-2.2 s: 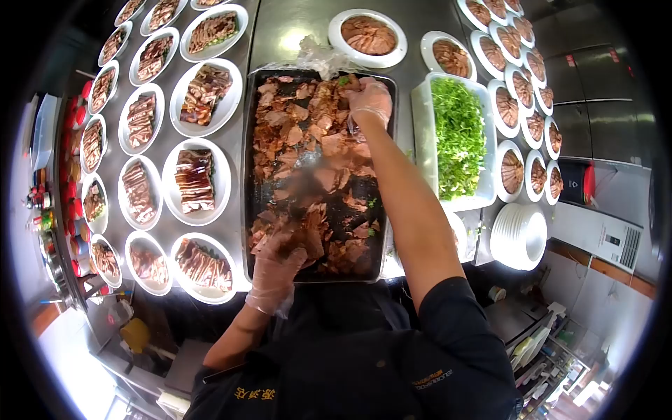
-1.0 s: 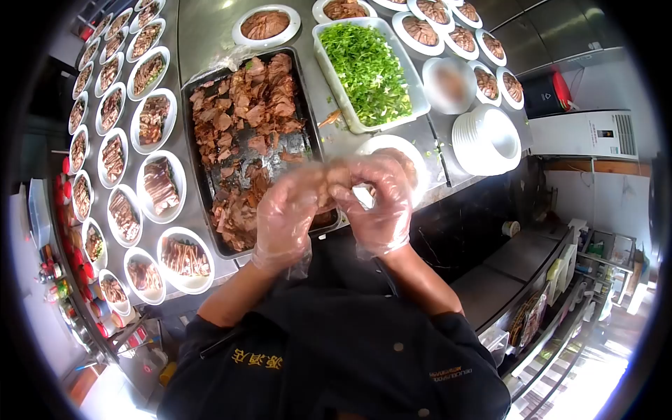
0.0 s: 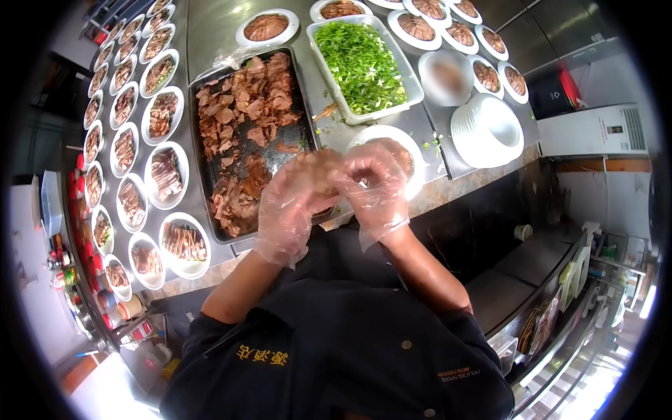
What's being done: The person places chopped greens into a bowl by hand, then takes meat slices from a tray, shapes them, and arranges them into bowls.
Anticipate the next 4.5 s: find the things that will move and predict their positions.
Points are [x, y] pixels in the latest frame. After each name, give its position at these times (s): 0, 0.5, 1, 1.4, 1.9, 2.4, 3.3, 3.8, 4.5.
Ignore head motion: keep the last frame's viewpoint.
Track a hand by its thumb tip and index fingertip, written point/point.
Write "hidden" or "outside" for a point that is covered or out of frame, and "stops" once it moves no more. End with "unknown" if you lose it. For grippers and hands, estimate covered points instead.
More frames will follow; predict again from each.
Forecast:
stack of cooked meat slices: [320, 170] [280, 168] [272, 168] [265, 177] [258, 173] [268, 176] [278, 179] [280, 178] [299, 182]
left hand: [309, 179]/[311, 158] [266, 178]/[262, 160] [274, 176]/[274, 155] [270, 180]/[278, 157] [271, 181]/[255, 157] [261, 176]/[251, 159] [273, 176]/[267, 161] [271, 180]/[262, 165] [281, 185]/[295, 168]
right hand: [330, 181]/[345, 169] [314, 162]/[323, 154] [298, 181]/[304, 170] [287, 201]/[294, 190] [297, 181]/[301, 159] [311, 183]/[312, 168] [303, 187]/[316, 179] [297, 191]/[303, 176] [310, 193]/[313, 169]

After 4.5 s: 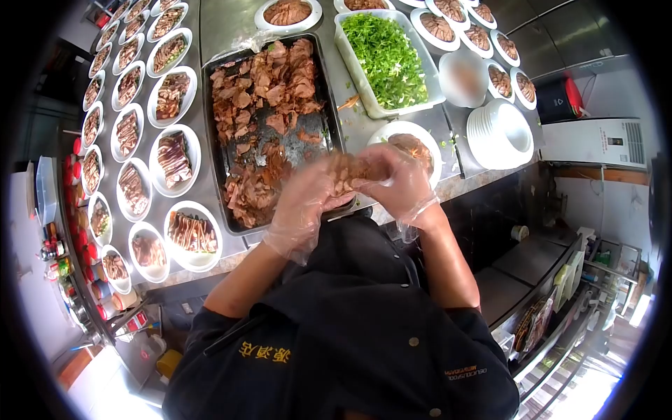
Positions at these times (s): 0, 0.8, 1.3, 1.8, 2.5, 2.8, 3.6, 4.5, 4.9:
stack of cooked meat slices: [344, 174] [375, 185] [420, 192] [432, 200] [397, 178] [398, 177] [409, 177] [396, 172] [403, 176]
left hand: [326, 176]/[337, 160] [363, 175]/[370, 168] [429, 192]/[427, 184] [452, 207]/[441, 193] [406, 186]/[395, 180] [401, 185]/[393, 177] [420, 186]/[416, 177] [413, 187]/[410, 186] [416, 187]/[407, 186]
right hand: [357, 187]/[359, 162] [391, 193]/[391, 172] [442, 200]/[432, 180] [452, 207]/[442, 194] [416, 186]/[413, 175] [425, 182]/[420, 171] [424, 179]/[424, 166] [422, 169]/[417, 167] [435, 163]/[430, 164]

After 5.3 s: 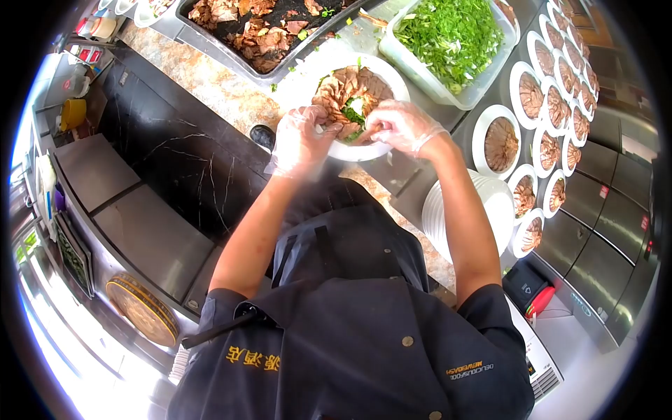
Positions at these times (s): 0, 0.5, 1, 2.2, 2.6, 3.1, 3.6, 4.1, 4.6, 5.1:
stack of cooked meat slices: [338, 115] [358, 113] [358, 113] [346, 119] stops
few brown meat slices: hidden hidden hidden hidden hidden hidden [273, 12] [259, 34] [282, 23] [359, 104]
left hand: [331, 124]/[323, 113] [349, 91]/[347, 71] [351, 61]/[350, 47] [385, 86]/[391, 86] [390, 97]/[395, 98] [291, 16]/[294, 17] [259, 30]/[262, 24] outside outside [362, 94]/[368, 90]
right hand: [379, 133]/[374, 128] [371, 104]/[383, 87] [381, 92]/[380, 80] [406, 139]/[413, 130] [395, 131]/[397, 127] [386, 111]/[387, 115] [288, 14]/[291, 14] [271, 41]/[273, 34] [287, 25]/[294, 21] [361, 112]/[370, 116]

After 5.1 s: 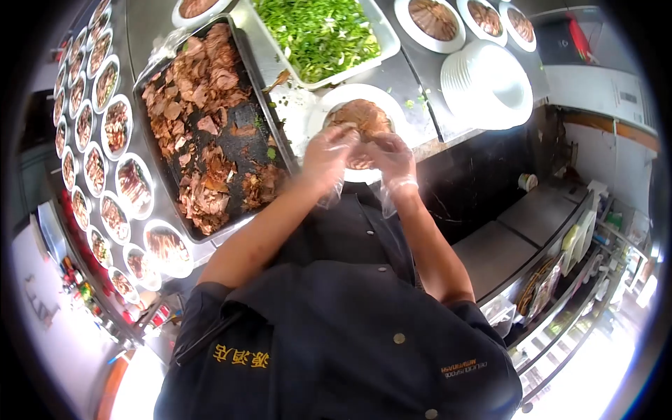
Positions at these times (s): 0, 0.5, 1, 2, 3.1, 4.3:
few brown meat slices: [361, 143] [366, 141] [368, 140] [377, 133] [371, 137] [392, 135]
left hand: [355, 138]/[351, 127] [360, 143]/[353, 134] [361, 137]/[355, 128] [323, 142]/[322, 137] [366, 146]/[364, 134] [347, 147]/[346, 143]
right hand: [368, 145]/[372, 136] [376, 142]/[375, 137] [377, 146]/[377, 137] [388, 125]/[390, 124] [370, 144]/[369, 138] [409, 129]/[403, 121]

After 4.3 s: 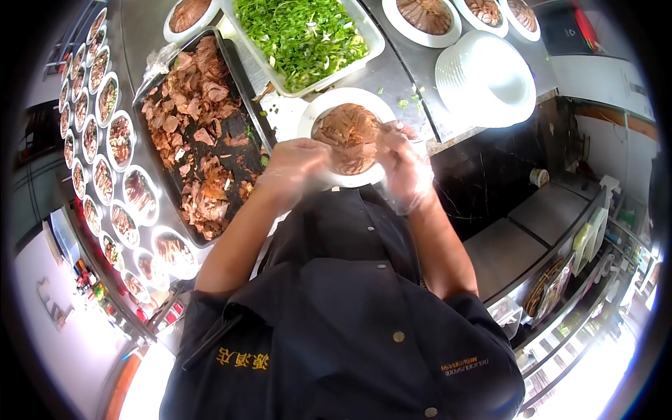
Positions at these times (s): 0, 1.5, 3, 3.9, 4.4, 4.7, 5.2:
few brown meat slices: [368, 145] [355, 144] [354, 147] [358, 145] [354, 149] [345, 142] [345, 142]
left hand: [328, 157]/[328, 152] [346, 160]/[350, 136] [345, 149]/[339, 140] [347, 159]/[346, 144] [343, 152]/[339, 145] [324, 162]/[324, 158] [206, 195]/[199, 190]
right hand: [386, 138]/[380, 130] [361, 157]/[362, 134] [365, 143]/[369, 146] [370, 148]/[373, 138] [360, 144]/[363, 141] [354, 144]/[357, 127] [332, 145]/[330, 126]

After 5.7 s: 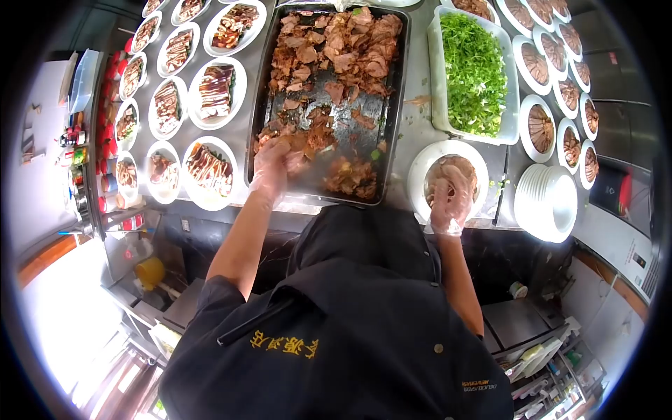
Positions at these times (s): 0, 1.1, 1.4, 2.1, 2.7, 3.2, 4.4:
thin brown meat slice: [318, 126] [357, 113] [375, 135] [384, 165] [461, 197] [457, 191] [470, 187]
left hand: [287, 146]/[288, 142] [350, 112]/[348, 106] [366, 146]/[365, 135] [392, 157]/[388, 149] [385, 155]/[378, 139] [444, 192]/[450, 180] [471, 172]/[469, 158]
right hand: [444, 182]/[448, 169] [384, 169]/[387, 151] [394, 152]/[400, 140] [399, 180]/[405, 163] [463, 193]/[464, 185] [469, 193]/[475, 190] [478, 180]/[476, 169]

